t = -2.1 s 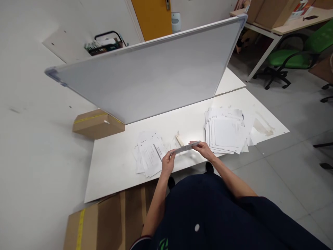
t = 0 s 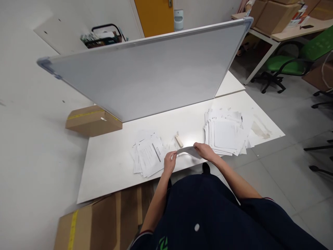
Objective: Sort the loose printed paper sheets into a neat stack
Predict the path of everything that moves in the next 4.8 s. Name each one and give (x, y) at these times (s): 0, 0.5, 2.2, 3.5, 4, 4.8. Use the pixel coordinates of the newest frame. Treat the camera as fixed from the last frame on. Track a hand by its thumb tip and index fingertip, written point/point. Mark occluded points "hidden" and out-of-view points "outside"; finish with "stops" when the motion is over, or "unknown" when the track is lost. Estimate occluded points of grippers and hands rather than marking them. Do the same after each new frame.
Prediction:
printed paper sheets: (187, 151) (198, 156) (186, 148) (152, 155) stops
white sheets with small print: hidden hidden (226, 134) (201, 132) (183, 153) (179, 149)
white sheet with small print: hidden hidden hidden (225, 135) (225, 135) (207, 124)
left hand: (176, 154)/(177, 152) (177, 152)/(178, 145) (179, 153)/(179, 151) (172, 154)/(168, 150) (177, 152)/(177, 148) (174, 150)/(175, 149)
right hand: (197, 148)/(195, 147) (203, 155)/(202, 155) (193, 148)/(191, 147) (204, 145)/(201, 145) (206, 144)/(205, 146) (211, 137)/(209, 139)

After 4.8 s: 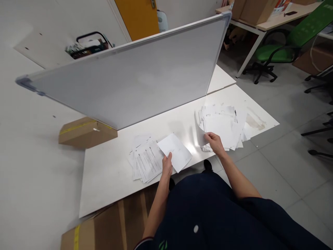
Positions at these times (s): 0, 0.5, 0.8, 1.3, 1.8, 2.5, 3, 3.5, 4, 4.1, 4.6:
white sheets with small print: (175, 151) (181, 150) (177, 151) (179, 153) (178, 154) (180, 155) (179, 156) (195, 155) (193, 153) stops
left hand: (171, 153)/(172, 151) (171, 151)/(176, 149) (174, 152)/(174, 149) (174, 156)/(175, 151) (171, 156)/(171, 153) (176, 160)/(175, 155) (174, 158)/(176, 156) (174, 156)/(174, 151) (177, 153)/(177, 145) stops
right hand: (206, 135)/(204, 137) (196, 147)/(196, 149) (193, 148)/(193, 145) (189, 149)/(186, 147) (190, 150)/(188, 150) (192, 153)/(189, 153) (191, 152)/(188, 152) (202, 152)/(201, 153) (200, 152)/(199, 152) stops

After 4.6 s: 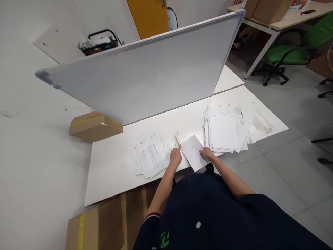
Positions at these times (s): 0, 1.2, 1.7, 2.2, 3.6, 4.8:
white sheets with small print: (195, 153) (152, 157) stops
white sheets with faint markings: hidden (222, 130) (221, 129) (219, 130) (182, 151) (183, 148)
left hand: (180, 153)/(180, 145) (147, 163)/(137, 162) (156, 159)/(148, 154) (173, 155)/(168, 150) (177, 150)/(176, 147) (177, 152)/(179, 150)
right hand: (201, 152)/(200, 152) (212, 143)/(217, 139) (216, 143)/(215, 144) (210, 139)/(209, 140) (217, 137)/(216, 139) (193, 148)/(189, 145)

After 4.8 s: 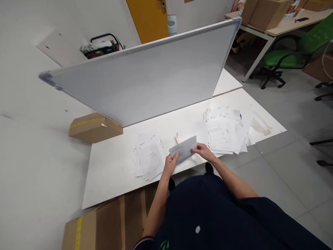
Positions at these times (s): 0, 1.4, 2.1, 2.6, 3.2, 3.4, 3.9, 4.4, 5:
white sheets with faint markings: (183, 149) (182, 156) (183, 155) (196, 158) (195, 156) (195, 155) (186, 152) (152, 158) (153, 158)
blank white sheets: (201, 132) (201, 132) (201, 132) (201, 132) (201, 132) (201, 132) (201, 132) (198, 134) (193, 131)
left hand: (177, 153)/(179, 151) (174, 160)/(170, 151) (178, 158)/(179, 156) (177, 156)/(176, 152) (178, 154)/(180, 146) (179, 155)/(180, 147) (178, 154)/(178, 154) (145, 161)/(144, 161) (170, 150)/(175, 150)
right hand: (193, 149)/(189, 146) (195, 151)/(193, 152) (192, 153)/(191, 153) (203, 156)/(202, 156) (200, 154)/(199, 155) (200, 153)/(200, 154) (195, 151)/(193, 150) (203, 146)/(199, 140) (199, 143)/(195, 139)

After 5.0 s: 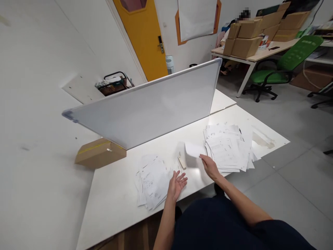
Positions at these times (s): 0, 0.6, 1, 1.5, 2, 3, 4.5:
blank white sheets: (195, 151) (184, 169) (189, 173) (185, 173) (188, 170) (190, 172) (205, 177)
printed paper sheet: (225, 151) (225, 151) (225, 148) (204, 145) hidden hidden hidden
left hand: (175, 172)/(180, 171) (180, 172)/(179, 169) (184, 174)/(182, 171) (180, 173)/(181, 171) (179, 170)/(182, 168) (182, 179)/(183, 180) (182, 177)/(181, 171)
right hand: (203, 162)/(198, 158) (210, 171)/(207, 170) (216, 157)/(219, 153) (214, 154)/(211, 154) (202, 167)/(203, 172) (197, 171)/(194, 169) (210, 172)/(209, 172)

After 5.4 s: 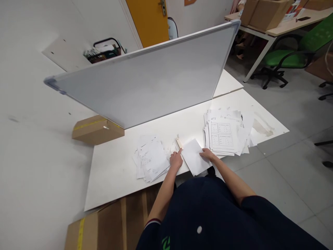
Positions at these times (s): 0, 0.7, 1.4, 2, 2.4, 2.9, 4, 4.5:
blank white sheets: (196, 157) (176, 153) (154, 157) stops
sheet with printed table: (222, 135) (222, 135) (222, 135) (216, 130) (185, 157) (182, 157) stops
left hand: (180, 156)/(181, 149) (170, 158)/(170, 157) (155, 162)/(147, 158) (172, 159)/(167, 153) (175, 155)/(177, 153) (176, 156)/(174, 152) stops
right hand: (200, 154)/(199, 154) (188, 152)/(188, 151) (210, 146)/(217, 140) (214, 143)/(212, 140) (201, 153)/(195, 156) (213, 142)/(217, 138) (217, 142)/(217, 143) (215, 147)/(216, 145)

